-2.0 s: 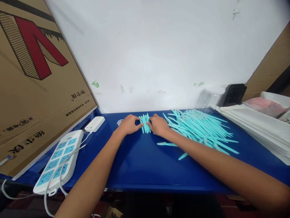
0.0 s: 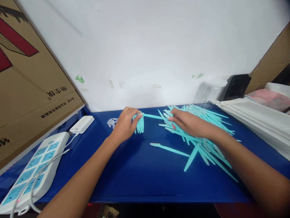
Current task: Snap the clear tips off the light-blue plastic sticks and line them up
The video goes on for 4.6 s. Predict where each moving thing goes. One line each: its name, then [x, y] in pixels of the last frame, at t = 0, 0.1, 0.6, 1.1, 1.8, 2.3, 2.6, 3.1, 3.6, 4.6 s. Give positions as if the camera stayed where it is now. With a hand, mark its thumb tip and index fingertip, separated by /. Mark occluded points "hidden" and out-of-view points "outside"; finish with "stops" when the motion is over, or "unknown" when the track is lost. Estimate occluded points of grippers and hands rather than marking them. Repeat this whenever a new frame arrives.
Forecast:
light-blue plastic stick: [153, 116] [152, 107] [150, 101] [149, 104] [149, 104] [151, 104] [154, 107] [157, 114] [157, 116] [148, 104]
pair of light-blue plastic sticks: hidden hidden [161, 118] [155, 129] [157, 130] [162, 120] [162, 120] [155, 123] [155, 122] [157, 116]
left hand: [142, 115]/[143, 117] [139, 112]/[140, 116] [142, 114]/[144, 118] [140, 114]/[141, 118] [139, 113]/[140, 119] [141, 114]/[142, 119] [144, 116]/[144, 122] [148, 118]/[148, 122] [148, 118]/[147, 125] [134, 109]/[136, 112]
right hand: [169, 118]/[174, 122] [169, 114]/[173, 117] [164, 117]/[171, 125] [155, 136]/[151, 128] [163, 132]/[153, 124] [157, 124]/[163, 130] [156, 125]/[159, 131] [158, 124]/[161, 132] [157, 124]/[156, 128] [163, 115]/[166, 124]

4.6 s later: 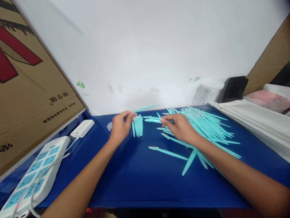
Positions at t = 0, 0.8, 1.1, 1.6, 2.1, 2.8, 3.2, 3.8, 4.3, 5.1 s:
light-blue plastic stick: [146, 108] [135, 106] [140, 109] [148, 119] [151, 120] [146, 125] [146, 125] [146, 125] [146, 125] hidden
pair of light-blue plastic sticks: [154, 120] [145, 118] [143, 127] [143, 127] hidden hidden hidden hidden hidden hidden
light-blue plastic stick: [168, 153] [168, 153] [168, 153] [168, 153] [168, 153] [168, 153] [168, 153] [177, 141] [178, 142] [168, 150]
left hand: [133, 113]/[134, 116] [126, 111]/[128, 115] [131, 113]/[133, 117] [140, 119]/[140, 124] [117, 114]/[116, 119] [117, 120]/[114, 122] [126, 121]/[124, 119] [132, 120]/[132, 120] [131, 120]/[132, 121] [154, 133]/[146, 140]
right hand: [161, 118]/[164, 127] [150, 120]/[148, 123] [147, 123]/[146, 125] [152, 120]/[152, 121] [151, 123]/[153, 125] [153, 125]/[154, 129] [162, 152]/[163, 143] [169, 128]/[169, 127] [171, 143]/[174, 133] [152, 147]/[161, 142]

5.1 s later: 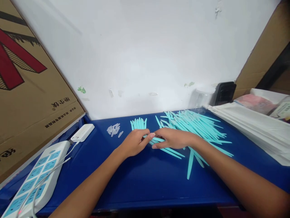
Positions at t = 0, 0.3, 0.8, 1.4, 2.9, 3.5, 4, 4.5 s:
light-blue plastic stick: [167, 151] [162, 149] [150, 152] [143, 157] [140, 163] [133, 158] [138, 143] [139, 145]
light-blue plastic stick: hidden [166, 147] [154, 136] [154, 136] [156, 142] [150, 138] [142, 123] [142, 124]
light-blue plastic stick: hidden [156, 137] [154, 130] [155, 126] [156, 133] [152, 129] [155, 128] [148, 128]
left hand: [154, 135]/[146, 142] [152, 132]/[142, 139] [145, 125]/[138, 134] [142, 122]/[135, 134] [146, 126]/[140, 138] [140, 120]/[134, 132] [130, 114]/[128, 127] [130, 114]/[128, 128]
right hand: [153, 148]/[160, 144] [149, 146]/[160, 144] [150, 134]/[157, 138] [162, 127]/[159, 125] [153, 131]/[156, 136] [154, 128]/[161, 135] [154, 126]/[155, 132] [149, 125]/[149, 130]

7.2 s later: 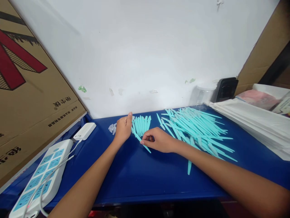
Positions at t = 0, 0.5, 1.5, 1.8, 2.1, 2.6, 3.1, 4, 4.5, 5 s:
light-blue plastic stick: [142, 142] [144, 138] [150, 126] hidden hidden hidden hidden hidden hidden hidden
light-blue plastic stick: [159, 119] [159, 119] [156, 118] [158, 120] [158, 120] [158, 120] [160, 116] [156, 110] [162, 113] [157, 124]
light-blue plastic stick: hidden hidden hidden hidden hidden hidden hidden [150, 118] [150, 114] [146, 122]
left hand: [131, 113]/[129, 126] [119, 109]/[120, 123] [120, 121]/[115, 126] [120, 121]/[116, 125] [123, 120]/[120, 122] [127, 119]/[125, 122] [130, 123]/[128, 124] [143, 121]/[144, 126] [145, 120]/[145, 122] [150, 122]/[147, 125]
right hand: [141, 143]/[144, 147] [146, 142]/[151, 144] [159, 120]/[158, 122] [165, 116]/[165, 119] [160, 125]/[168, 126] [163, 124]/[167, 125] [165, 121]/[168, 124] [157, 111]/[155, 116] [160, 107]/[157, 112] [152, 115]/[152, 119]

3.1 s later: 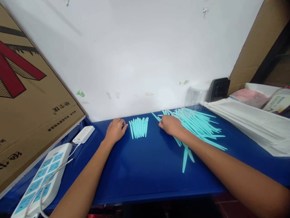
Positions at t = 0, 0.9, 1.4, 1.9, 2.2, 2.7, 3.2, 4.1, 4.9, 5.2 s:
light-blue plastic stick: [156, 117] [150, 112] [156, 114] [152, 125] [151, 125] [150, 116] [151, 127] [151, 133] [149, 136] [148, 135]
light-blue plastic stick: hidden [145, 119] [145, 116] [141, 124] [142, 125] [142, 125] [144, 125] [147, 132] [146, 134] [145, 133]
left hand: [127, 125]/[125, 126] [139, 123]/[140, 128] [140, 122]/[140, 124] [145, 124]/[143, 126] [145, 125]/[143, 127] [145, 126]/[144, 127] [147, 128]/[146, 128] [149, 131]/[145, 131] [142, 122]/[141, 124] [139, 120]/[139, 123]
right hand: [161, 122]/[164, 125] [151, 113]/[149, 118] [154, 109]/[152, 114] [147, 117]/[147, 120] [147, 117]/[147, 120] [149, 115]/[147, 122] [145, 122]/[145, 123] [143, 125]/[145, 126] [140, 131]/[143, 133] [140, 133]/[145, 137]

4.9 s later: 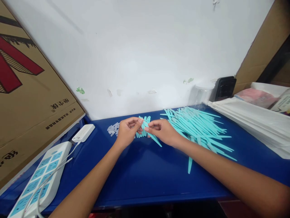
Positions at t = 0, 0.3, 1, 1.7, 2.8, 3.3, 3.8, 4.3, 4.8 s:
light-blue plastic stick: [153, 136] [151, 134] [152, 138] [156, 132] [152, 130] [152, 130] [152, 130] hidden hidden
small bunch of light-blue sticks: hidden hidden hidden hidden [170, 134] [173, 134] [173, 134] [165, 137] [164, 141]
left hand: [145, 120]/[144, 123] [142, 119]/[141, 121] [144, 123]/[141, 125] [122, 116]/[120, 118] [127, 122]/[125, 121] [130, 122]/[129, 121] [132, 123]/[132, 121] [149, 130]/[147, 128] [151, 131]/[149, 135]
right hand: [144, 130]/[146, 132] [143, 132]/[148, 137] [143, 138]/[151, 141] [148, 131]/[157, 133] [165, 130]/[173, 127] [168, 134]/[178, 131] [166, 131]/[175, 128] [157, 134]/[165, 135] [155, 139]/[166, 137]

